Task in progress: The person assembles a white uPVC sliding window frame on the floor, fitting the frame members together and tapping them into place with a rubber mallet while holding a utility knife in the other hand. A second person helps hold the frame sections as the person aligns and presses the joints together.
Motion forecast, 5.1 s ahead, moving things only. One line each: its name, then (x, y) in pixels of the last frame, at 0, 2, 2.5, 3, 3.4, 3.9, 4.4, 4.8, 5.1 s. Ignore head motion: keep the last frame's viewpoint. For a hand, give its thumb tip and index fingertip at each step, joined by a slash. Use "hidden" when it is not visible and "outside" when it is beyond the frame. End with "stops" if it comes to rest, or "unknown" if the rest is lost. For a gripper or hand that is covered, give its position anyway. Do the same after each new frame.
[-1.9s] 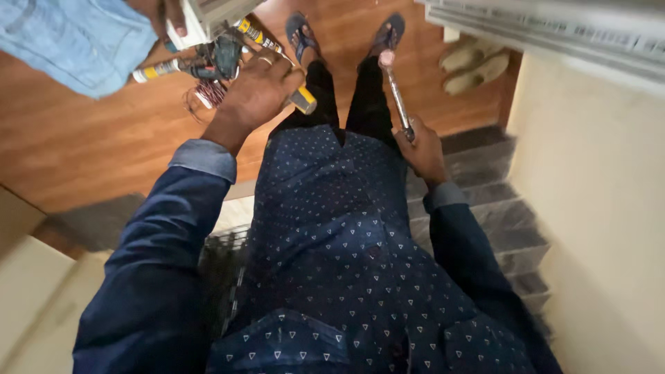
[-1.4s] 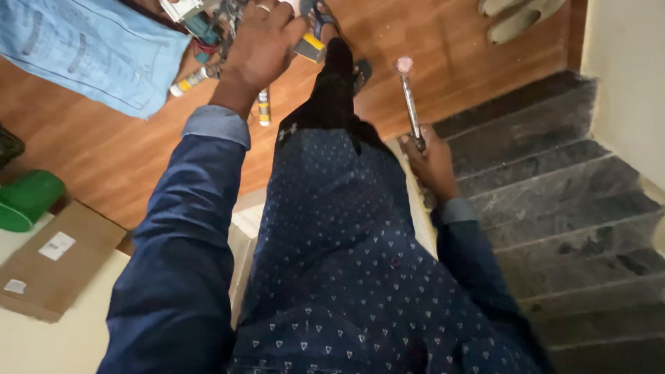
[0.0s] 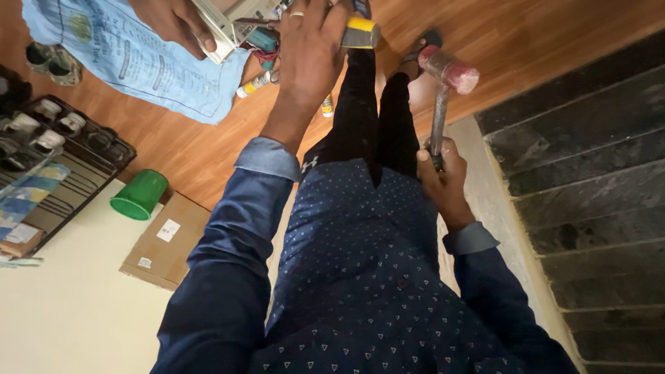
red-headed mallet with metal handle: (441, 112) (425, 81) (380, 56) (470, 68) (371, 81) (451, 171) (370, 150) (373, 190) (337, 166)
yellow-handled chisel: (338, 30) hidden (314, 1) (323, 16) (305, 31) (295, 57) (285, 85) (277, 79) (275, 81)
right hand: (421, 150)/(428, 147) (409, 124)/(409, 121) (385, 91)/(380, 102) (409, 97)/(396, 109) (372, 124)/(367, 131) (375, 160)/(371, 170) (343, 169)/(344, 175) (319, 178)/(322, 173) (316, 172)/(318, 173)

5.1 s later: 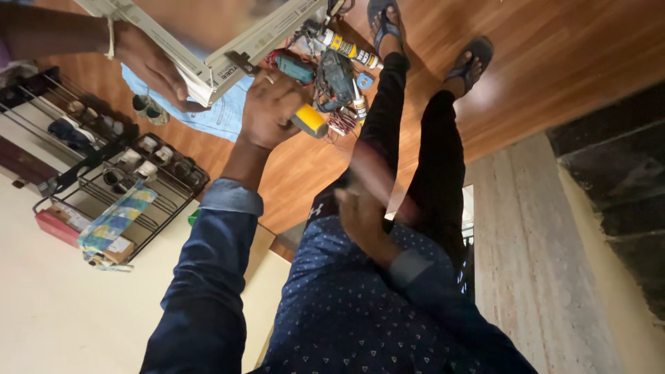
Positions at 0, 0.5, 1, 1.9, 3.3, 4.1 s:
red-headed mallet with metal handle: (369, 192) (407, 206) (405, 161) outside hidden hidden
yellow-handled chisel: (294, 109) (294, 104) (305, 90) (435, 30) outside outside
left hand: (311, 107)/(307, 103) (306, 106)/(304, 88) (306, 98)/(314, 80) (441, 59)/(449, 49) outside outside
right hand: (344, 199)/(348, 200) (344, 190)/(346, 196) (374, 184)/(379, 189) (627, 98)/(631, 123) unknown

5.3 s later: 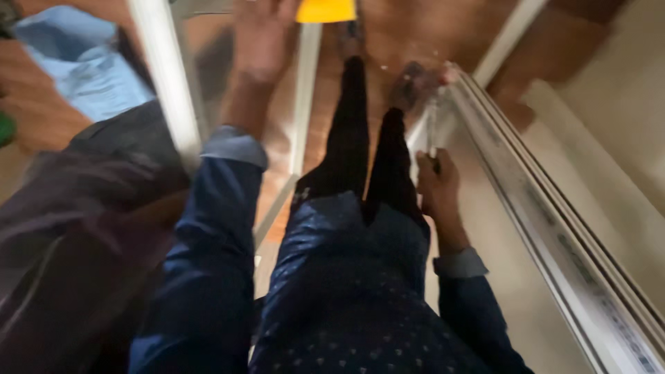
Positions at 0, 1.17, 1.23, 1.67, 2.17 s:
red-headed mallet with metal handle: (432, 119) (390, 57) (396, 56) (424, 85) (427, 96)
yellow-handled chisel: (301, 10) (305, 0) (280, 2) (342, 30) (318, 17)
left hand: (285, 23)/outside (272, 21)/outside (271, 24)/outside (328, 39)/(336, 14) (297, 25)/outside
right hand: (420, 153)/(423, 163) (399, 106)/(393, 114) (389, 103)/(388, 110) (402, 120)/(394, 132) (406, 129)/(398, 138)

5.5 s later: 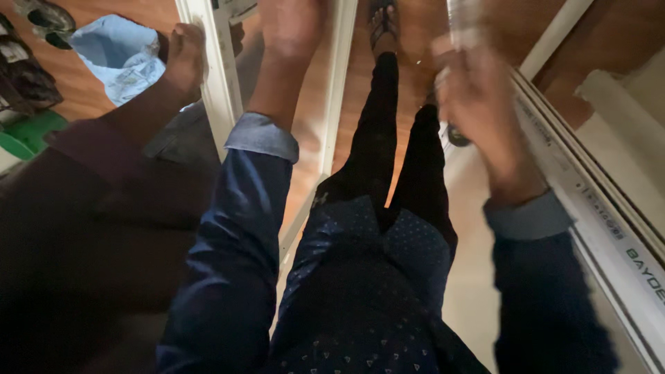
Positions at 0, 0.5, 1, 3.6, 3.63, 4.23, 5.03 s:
red-headed mallet with metal handle: (457, 26) (516, 25) (436, 4) outside outside (532, 100) outside
yellow-handled chisel: hidden hidden hidden outside (331, 7) (449, 130) (551, 238)
right hand: (480, 45)/(471, 51) outside/(479, 13) (435, 8)/(430, 29) outside/(484, 1) (461, 3)/(478, 13) (471, 128)/(484, 120) (560, 251)/(613, 263)

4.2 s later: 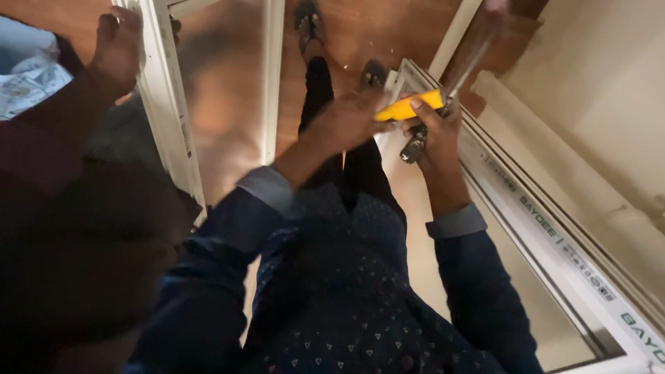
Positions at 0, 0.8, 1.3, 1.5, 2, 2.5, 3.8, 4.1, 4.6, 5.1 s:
red-headed mallet with metal handle: (462, 75) (612, 198) (586, 227) (589, 236) (551, 219) (481, 230) (348, 281) (338, 288) (344, 279) (359, 270)
yellow-handled chisel: (395, 110) (493, 191) (486, 223) (489, 232) (472, 226) (433, 252) (326, 306) (307, 309) (313, 297) (339, 252)
long white uPVC beading strip: hidden hidden hidden hidden (272, 101) (313, 93) (364, 142) (348, 128) (342, 120) (367, 116)
left hand: (369, 126)/(372, 105) (180, 224)/(197, 203) (184, 223)/(196, 200) (187, 215)/(199, 196) (253, 147)/(243, 141) (297, 134)/(300, 128) (348, 161)/(344, 162) (327, 147)/(321, 148) (319, 139)/(312, 140) (341, 143)/(338, 139)
right hand: (415, 103)/(425, 97) (501, 201)/(541, 203) (489, 232)/(525, 234) (487, 244)/(526, 245) (473, 233)/(508, 231) (426, 254)/(451, 251) (324, 297)/(334, 294) (311, 297)/(324, 298) (317, 288)/(328, 288) (338, 278)/(345, 277)

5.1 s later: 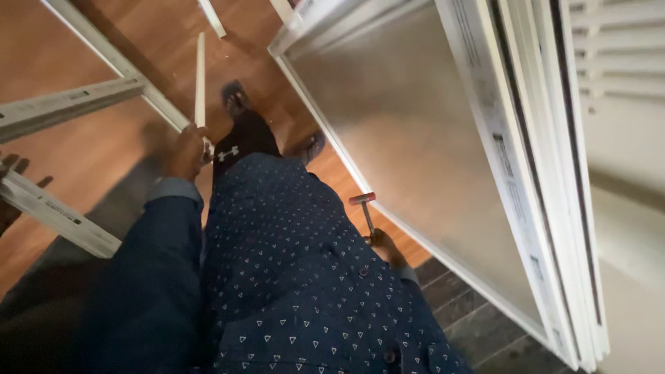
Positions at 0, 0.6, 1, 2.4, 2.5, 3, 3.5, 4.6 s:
red-headed mallet with metal handle: (368, 218) (271, 59) outside hidden hidden outside outside outside
yellow-handled chisel: (308, 211) (226, 90) outside hidden hidden outside outside outside
long white uPVC beading strip: (201, 88) (148, 6) outside outside outside outside outside outside
long white uPVC beading strip: (283, 10) (283, 10) (283, 10) outside outside outside (252, 0) (207, 62)
short white uPVC beading strip: (211, 16) (211, 16) (211, 16) (211, 16) (211, 16) (211, 16) (211, 16) (200, 8)
left hand: (206, 124)/(207, 125) (185, 39)/(189, 49) outside outside outside outside outside outside
right hand: (356, 241)/(361, 235) (262, 99)/(271, 90) outside outside outside outside outside outside

